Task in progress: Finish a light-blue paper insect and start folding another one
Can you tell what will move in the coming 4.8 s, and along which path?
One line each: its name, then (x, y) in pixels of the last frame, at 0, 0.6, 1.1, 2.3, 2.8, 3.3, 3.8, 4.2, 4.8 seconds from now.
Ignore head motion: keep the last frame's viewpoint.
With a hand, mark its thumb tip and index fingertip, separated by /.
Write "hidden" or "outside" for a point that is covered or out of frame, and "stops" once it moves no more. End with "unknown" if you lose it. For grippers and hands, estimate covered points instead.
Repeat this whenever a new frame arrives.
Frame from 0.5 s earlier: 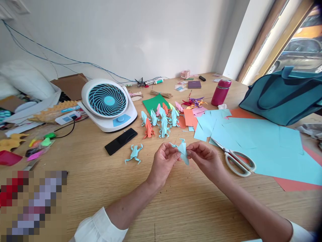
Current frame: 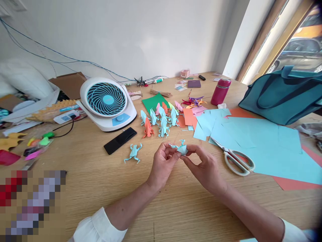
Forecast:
light-blue origami insect half with two legs and a tapered body: (182, 149) (184, 151) (182, 152) (176, 162) (177, 159) (177, 159) (177, 158) (177, 159) (177, 164)
light-blue origami insect half with four legs: (134, 153) (134, 153) (134, 153) (164, 159) (165, 161) (166, 157) (167, 156) (168, 158) (170, 161)
left hand: (182, 152)/(174, 149) (184, 154)/(175, 150) (136, 146)/(144, 142) (161, 162)/(166, 155) (163, 165)/(168, 159) (164, 161)/(168, 155) (165, 161)/(170, 155) (167, 163)/(171, 153) (169, 166)/(168, 164)
right hand: (183, 157)/(184, 151) (185, 156)/(182, 150) (186, 157)/(180, 151) (184, 165)/(175, 161) (185, 162)/(177, 157) (186, 163)/(177, 156) (187, 163)/(178, 155) (186, 164)/(179, 157) (186, 167)/(180, 164)

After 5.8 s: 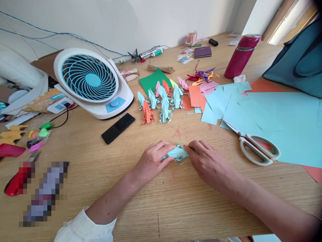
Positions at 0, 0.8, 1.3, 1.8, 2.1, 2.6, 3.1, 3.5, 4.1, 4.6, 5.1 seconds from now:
right hand: (194, 157)/(187, 157) (187, 158)/(182, 154) (185, 157)/(182, 151) (186, 156)/(183, 151) (186, 157)/(182, 152) (186, 158)/(181, 153) (186, 158)/(182, 153) (186, 157)/(182, 154) (186, 156)/(185, 155) (186, 155)/(184, 149) (186, 155)/(182, 146)

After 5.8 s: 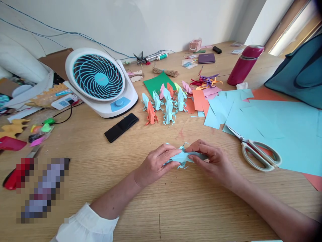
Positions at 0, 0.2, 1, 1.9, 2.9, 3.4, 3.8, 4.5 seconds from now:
light-blue origami insect half with two legs and a tapered body: (188, 156) (188, 159) (188, 156) (187, 155) (188, 151) (190, 152) (195, 153) (191, 153)
light-blue origami insect half with four legs: (177, 157) (179, 160) (176, 157) (176, 156) (172, 150) stops
left hand: (179, 164)/(182, 152) (181, 167)/(185, 156) (182, 165)/(183, 152) (179, 161)/(182, 152) (174, 154)/(175, 146) (182, 153)/(181, 146) (188, 150)/(189, 151) (188, 150)/(191, 151)
right hand: (190, 156)/(186, 154) (189, 156)/(189, 157) (188, 161)/(184, 150) (188, 161)/(183, 152) (192, 157)/(190, 151) (190, 157)/(189, 152) (193, 154)/(192, 155) (192, 150)/(191, 154)

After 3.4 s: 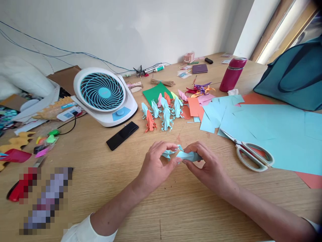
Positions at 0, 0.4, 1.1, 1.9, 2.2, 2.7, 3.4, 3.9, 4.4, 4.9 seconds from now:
left hand: (179, 157)/(178, 151) (184, 153)/(184, 155) (184, 154)/(187, 154) (184, 157)/(182, 159) (182, 158)/(180, 161) (177, 145)/(178, 154) (186, 154)/(178, 146) (182, 156)/(182, 155) (181, 154)/(186, 153) (180, 153)/(183, 156)
right hand: (187, 160)/(185, 156) (188, 157)/(188, 158) (188, 154)/(188, 158) (188, 158)/(187, 162) (187, 159)/(186, 161) (190, 149)/(191, 153) (186, 153)/(189, 155) (190, 153)/(188, 152) (190, 151)/(190, 152) (190, 155)/(186, 153)

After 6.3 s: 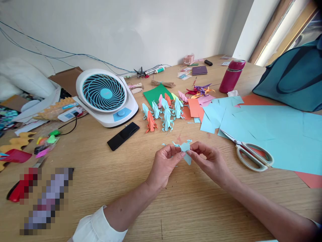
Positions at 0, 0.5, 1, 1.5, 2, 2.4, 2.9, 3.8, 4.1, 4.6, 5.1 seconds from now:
light-blue origami insect half with two legs and a tapered body: (186, 149) (182, 146) (182, 149) (186, 146) (182, 153) (182, 152) (182, 152) (183, 155) (183, 156) (184, 153) (184, 153)
light-blue origami insect half with four legs: (163, 147) (163, 147) (163, 147) (163, 147) (171, 156) (169, 151) (169, 150) (171, 155) (172, 155) (174, 152) (175, 152)
left hand: (188, 153)/(184, 152) (185, 152)/(173, 146) (188, 154)/(181, 147) (166, 152)/(170, 143) (171, 160)/(173, 154) (170, 157)/(169, 151) (170, 156)/(170, 149) (173, 160)/(175, 154) (174, 160)/(175, 154) (175, 157)/(177, 151) (176, 157)/(178, 151)
right hand: (187, 152)/(187, 155) (187, 154)/(187, 151) (188, 155)/(186, 151) (192, 152)/(190, 147) (189, 158)/(185, 153) (191, 157)/(185, 153) (192, 156)/(185, 152) (192, 158)/(187, 157) stops

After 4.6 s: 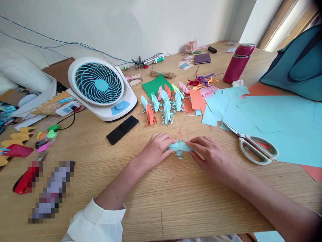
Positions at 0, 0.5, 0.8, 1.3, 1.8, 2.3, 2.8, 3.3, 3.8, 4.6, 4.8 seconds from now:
left hand: (175, 151)/(177, 145) (176, 151)/(178, 145) (176, 151)/(179, 145) (176, 150)/(180, 143) (176, 151)/(182, 143) (177, 151)/(181, 142) (180, 153)/(184, 144) (180, 152)/(184, 144) (182, 151)/(185, 143) (182, 151)/(182, 147) (181, 151)/(183, 148)

